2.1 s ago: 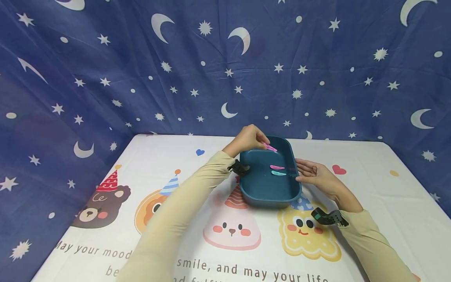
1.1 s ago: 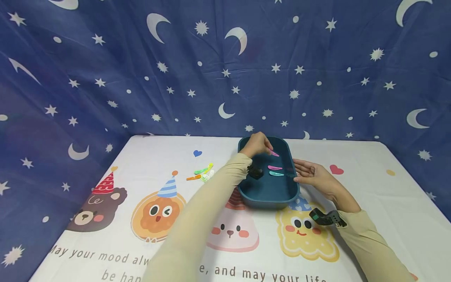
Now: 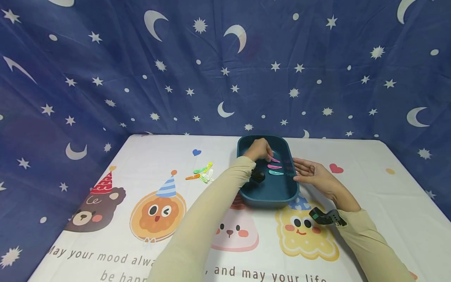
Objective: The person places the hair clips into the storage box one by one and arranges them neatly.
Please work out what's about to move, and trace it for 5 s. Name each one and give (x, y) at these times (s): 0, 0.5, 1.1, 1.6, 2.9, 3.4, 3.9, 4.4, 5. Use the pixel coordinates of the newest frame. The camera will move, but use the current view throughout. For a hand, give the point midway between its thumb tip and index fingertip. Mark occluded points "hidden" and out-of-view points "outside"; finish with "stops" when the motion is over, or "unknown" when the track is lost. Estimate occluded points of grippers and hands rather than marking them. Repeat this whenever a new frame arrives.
left hand: (271, 158) (268, 160) (267, 160) (266, 156) (251, 148) (237, 154) (217, 163) (201, 171) (199, 175)

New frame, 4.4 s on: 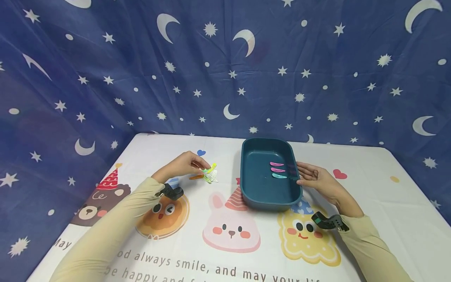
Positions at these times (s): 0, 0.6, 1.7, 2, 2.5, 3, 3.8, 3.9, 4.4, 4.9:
orange hair clip: (197, 177) (197, 177) (199, 179) (199, 179) (199, 179) (199, 179) (199, 178) (199, 177) (202, 171) (210, 164)
left hand: (205, 171) (203, 176) (198, 176) stops

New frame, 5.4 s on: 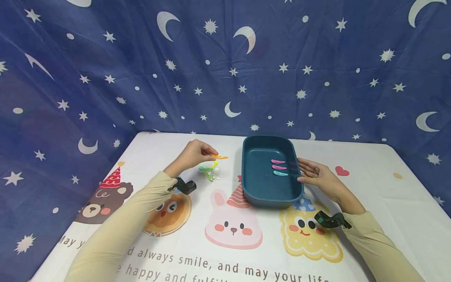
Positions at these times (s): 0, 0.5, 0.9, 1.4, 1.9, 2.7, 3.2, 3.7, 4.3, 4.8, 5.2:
orange hair clip: (221, 157) (234, 154) (248, 154) (265, 157) (276, 163) (282, 169) (282, 175) (282, 177) stops
left hand: (216, 158) (230, 155) (244, 154) (260, 156) (271, 161) (278, 168) (279, 172) (278, 176) (276, 178) (274, 177) (274, 173)

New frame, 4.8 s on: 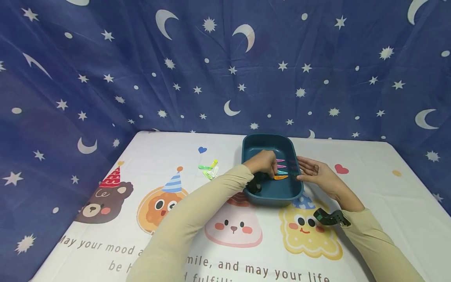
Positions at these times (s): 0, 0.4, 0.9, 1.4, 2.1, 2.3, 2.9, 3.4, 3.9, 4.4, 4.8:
left hand: (274, 176) (274, 172) (270, 165) (256, 161) (226, 163) (219, 165) (208, 172) (206, 173) (206, 173) (202, 176) (201, 176)

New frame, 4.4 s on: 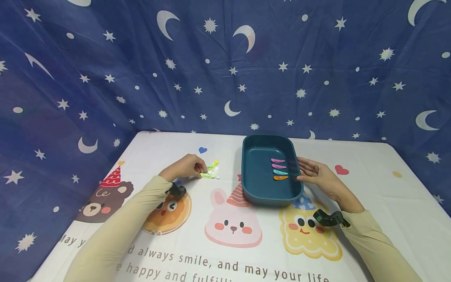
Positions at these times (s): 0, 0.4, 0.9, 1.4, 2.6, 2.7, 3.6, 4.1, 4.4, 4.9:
light yellow-green hair clip: (207, 175) (206, 176) (206, 175) (206, 175) (206, 175) (206, 174) (215, 158) (235, 153) (249, 152) (269, 158)
left hand: (202, 176) (201, 177) (201, 176) (202, 177) (202, 175) (202, 175) (211, 159) (231, 154) (245, 152) (264, 158)

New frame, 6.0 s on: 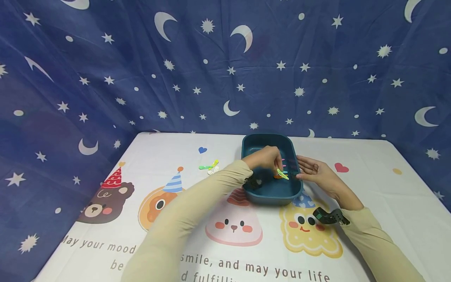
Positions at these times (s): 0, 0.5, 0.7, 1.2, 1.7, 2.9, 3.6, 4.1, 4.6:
left hand: (279, 174) (278, 177) (278, 178) (275, 180) (274, 181) (273, 174) (261, 162) (241, 159) (221, 166)

